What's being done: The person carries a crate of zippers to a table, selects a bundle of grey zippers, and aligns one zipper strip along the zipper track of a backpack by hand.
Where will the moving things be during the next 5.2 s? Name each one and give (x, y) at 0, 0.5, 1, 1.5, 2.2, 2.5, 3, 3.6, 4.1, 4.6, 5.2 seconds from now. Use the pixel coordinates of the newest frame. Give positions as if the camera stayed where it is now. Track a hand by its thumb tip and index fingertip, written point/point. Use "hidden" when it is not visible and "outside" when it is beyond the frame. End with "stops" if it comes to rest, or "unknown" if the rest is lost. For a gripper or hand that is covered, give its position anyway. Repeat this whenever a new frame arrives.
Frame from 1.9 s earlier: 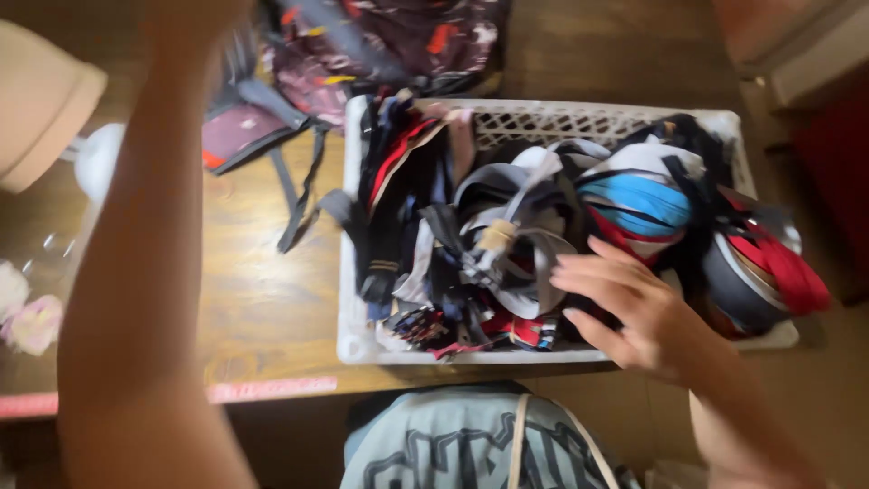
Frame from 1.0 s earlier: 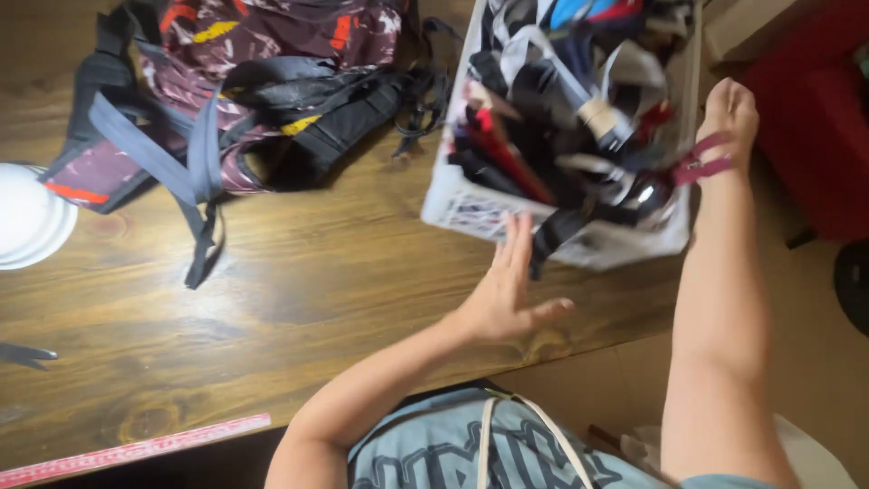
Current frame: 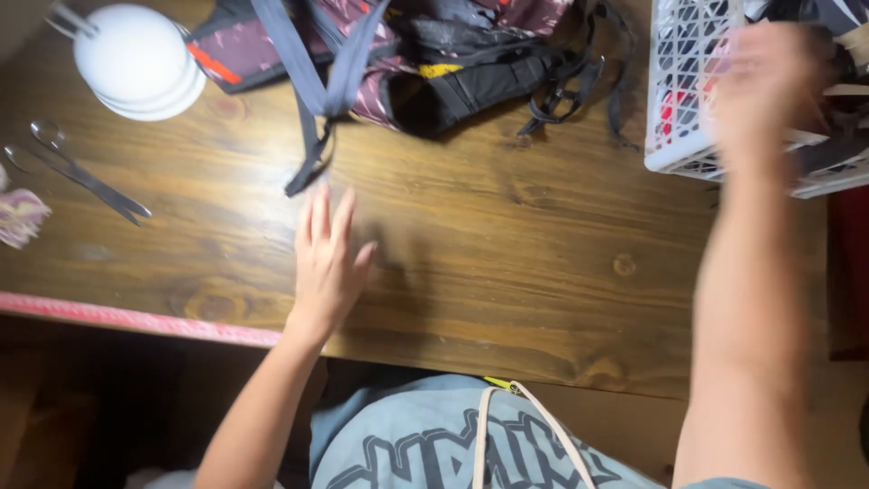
white plastic crate of zippers: (740, 82) (618, 77) (618, 77) (618, 77) (618, 77) (618, 77) (618, 77) (618, 77) hidden hidden hidden
maroon patterned backpack: (421, 48) (421, 48) (432, 59) (438, 93) (438, 93) (476, 68) (420, 107) (349, 161) (353, 162) (350, 155) (349, 151)
grey zipper strip: (323, 82) (337, 155) (343, 288) (415, 297) (418, 191) (423, 133) (526, 160) (422, 251) (422, 274) (415, 275) (412, 293)
left hand: (371, 244)/(356, 194) (391, 216)/(392, 212) (339, 302)/(345, 300) (352, 317)/(361, 268) (336, 192)/(343, 182) (374, 39)/outside (316, 157)/(297, 143) (304, 249)/(301, 215) (312, 236)/(305, 226) (302, 214)/(302, 212) (300, 206)/(300, 206)
right hand: (730, 72)/(727, 41) (484, 130)/(499, 115) (454, 255)/(477, 223) (489, 350)/(479, 299) (337, 199)/(340, 171) (426, 159)/(430, 159) (524, 160)/(517, 170) (372, 265)/(370, 258) (348, 271)/(339, 265) (304, 226)/(308, 223) (322, 248)/(337, 257)

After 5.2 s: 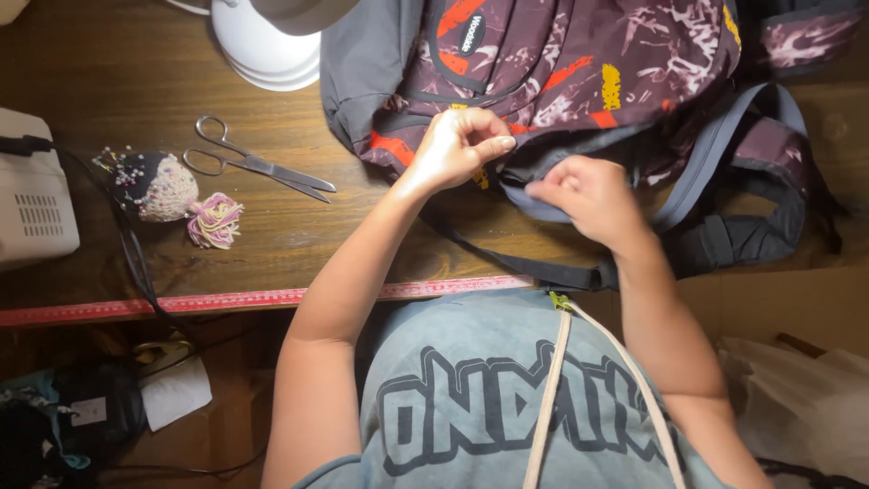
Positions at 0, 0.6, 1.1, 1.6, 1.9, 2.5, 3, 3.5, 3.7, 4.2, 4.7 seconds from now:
maroon patterned backpack: (557, 68) (553, 82) (552, 79) (559, 72) (548, 81) (549, 89) (547, 86) (554, 86) stops
grey zipper strip: (672, 206) (684, 191) (685, 175) (717, 156) (699, 172) (686, 202) (673, 192) (677, 190) (679, 187) (674, 196) (668, 199)
left hand: (511, 144)/(508, 145) (496, 208)/(508, 153) (476, 204)/(494, 155) (488, 193)/(460, 176) (505, 164)/(482, 165) (498, 172)/(489, 163) (490, 175)/(485, 177) (494, 199)/(492, 207) (498, 186)/(511, 200) (504, 187)/(503, 184) (500, 191)/(502, 185)
right hand: (537, 185)/(554, 190) (531, 166)/(537, 166) (524, 116)/(530, 146) (573, 101)/(575, 129) (561, 130)/(569, 151) (508, 171)/(511, 172) (521, 164)/(522, 168) (521, 174)/(522, 157) (520, 175)/(523, 158) (509, 189)/(520, 182) (509, 186)/(519, 175)

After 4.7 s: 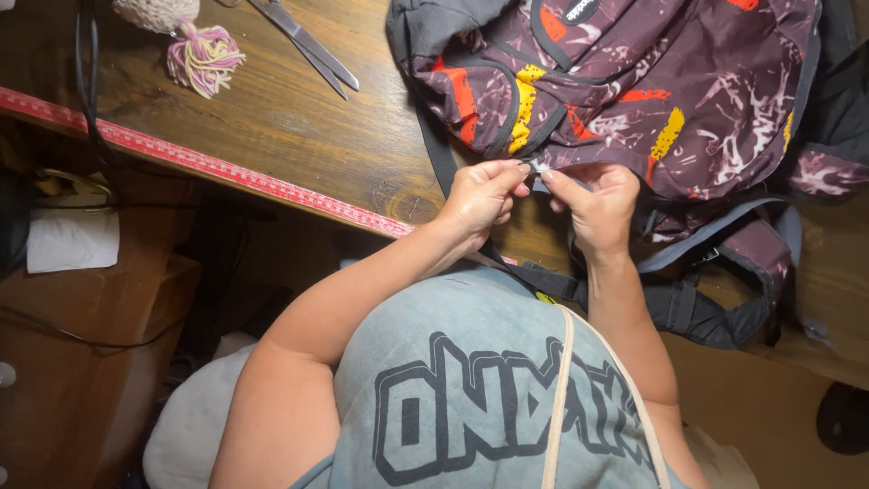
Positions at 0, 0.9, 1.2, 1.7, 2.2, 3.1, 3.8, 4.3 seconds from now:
maroon patterned backpack: (625, 95) (614, 95) (615, 93) (609, 92) (610, 89) (604, 91) stops
right hand: (541, 169)/(556, 164) (539, 184)/(567, 176) (560, 173)/(553, 178) (557, 168)/(550, 171) (543, 165)/(538, 169) (543, 164)/(539, 166) (551, 166)/(535, 162) (547, 167)/(532, 162)

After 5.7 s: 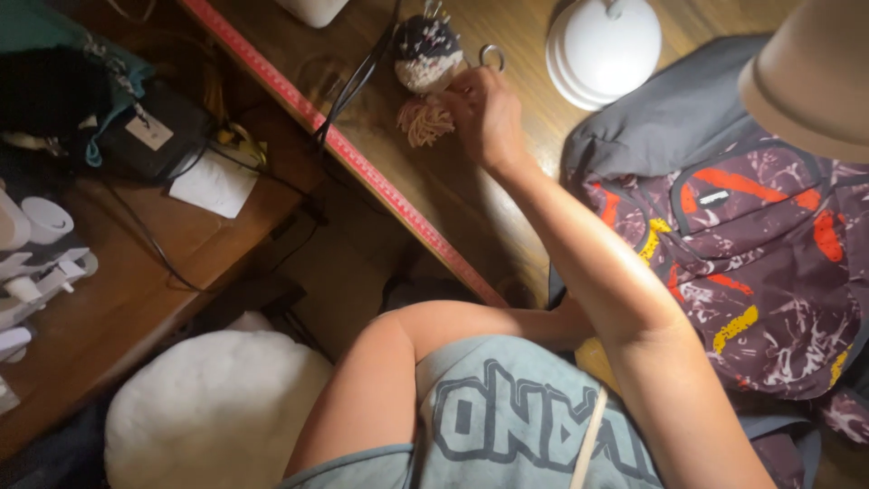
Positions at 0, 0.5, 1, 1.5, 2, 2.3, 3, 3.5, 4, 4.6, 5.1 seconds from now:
maroon patterned backpack: (726, 244) (733, 252) (718, 270) (711, 280) (720, 279) stops
grey zipper strip: (760, 428) (760, 429) (661, 355) (720, 438) (720, 436) (715, 436) (709, 440) (711, 435) (717, 433) stops
small sewing pin: hidden hidden (680, 292) (655, 302) (651, 300) (649, 303) stops
left hand: (595, 265)/(596, 274) (594, 255)/(601, 260) (622, 302)/(620, 306) (624, 302)/(623, 299) (621, 300)/(622, 300) (617, 299)/(619, 297) (603, 299)/(604, 293) (617, 299)/(618, 295) (635, 291)/(627, 294) stops
right hand: (449, 89)/(458, 88) (452, 84)/(458, 90) (704, 283)/(722, 286) (676, 299)/(683, 309) (670, 296)/(674, 309) (654, 302)/(654, 313) (640, 306)/(642, 311) (625, 313)/(630, 316) (625, 312)/(646, 311) stops

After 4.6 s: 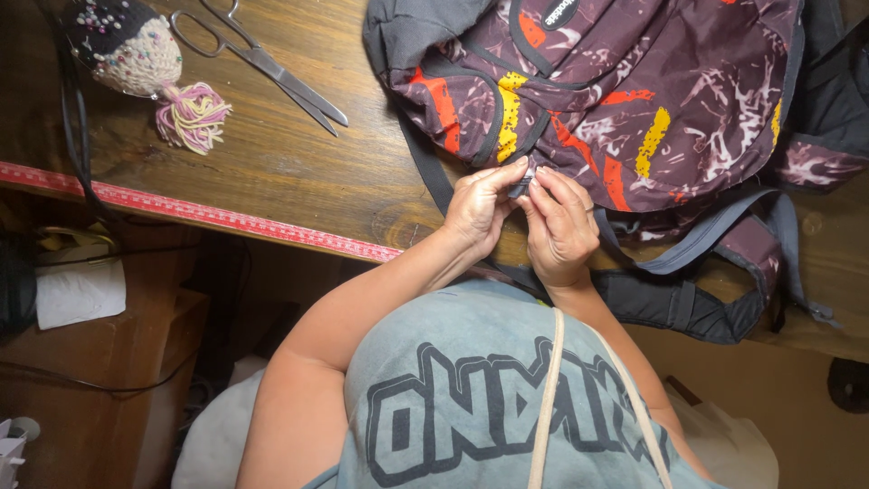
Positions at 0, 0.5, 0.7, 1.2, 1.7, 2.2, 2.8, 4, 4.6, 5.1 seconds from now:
maroon patterned backpack: (604, 95) (606, 95) (607, 97) (623, 105) (620, 100) (616, 101) (616, 103) (612, 105) (631, 111) (641, 103)
grey zipper strip: (661, 266) (664, 265) (678, 256) (709, 248) (718, 256) (683, 263) (684, 263) (670, 265) (653, 271) (729, 258)
left hand: (528, 160)/(528, 163) (527, 159)/(528, 166) (518, 163)/(521, 176) (515, 161)/(517, 175) (515, 164)/(517, 176) (512, 166)/(513, 176) (509, 164)/(513, 175) (507, 169)/(511, 180) (556, 185)/(551, 200) (547, 177)/(551, 186)
right hand: (519, 193)/(531, 184) (519, 195)/(535, 184) (587, 202)/(588, 204) (642, 214)/(628, 216) (603, 214)/(606, 202) (546, 184)/(546, 187) (556, 181)/(556, 185) (648, 292)/(652, 312) (656, 210)/(644, 208) (596, 194)/(593, 185)

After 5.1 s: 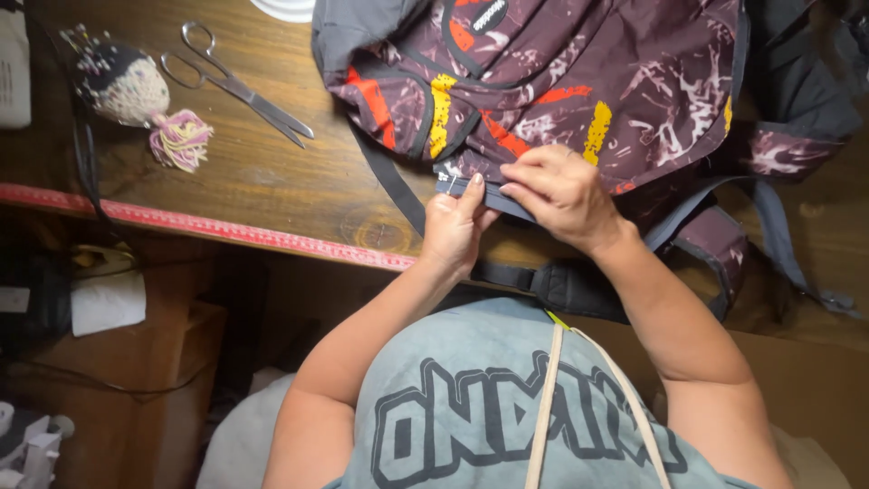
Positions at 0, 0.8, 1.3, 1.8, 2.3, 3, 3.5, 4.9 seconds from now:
maroon patterned backpack: (550, 92) (551, 97) (564, 105) (566, 103) (565, 102) (571, 103) (563, 98) (576, 107)
grey zipper strip: (652, 238) (591, 257) (583, 265) (583, 266) (584, 264) (596, 269) (585, 265) (589, 264)
left hand: (481, 170)/(489, 179) (484, 175)/(491, 179) (491, 163)/(496, 172) (492, 163)/(498, 172) (491, 163)/(494, 168) (503, 173)/(500, 167) (493, 160)/(488, 160) (490, 213)/(482, 204)
right hand: (508, 178)/(505, 170) (573, 216)/(573, 216) (510, 198)/(509, 191) (512, 198)/(516, 193) (505, 183)/(501, 178) (523, 172)/(516, 168) (509, 164)/(508, 158) (539, 195)/(522, 178)

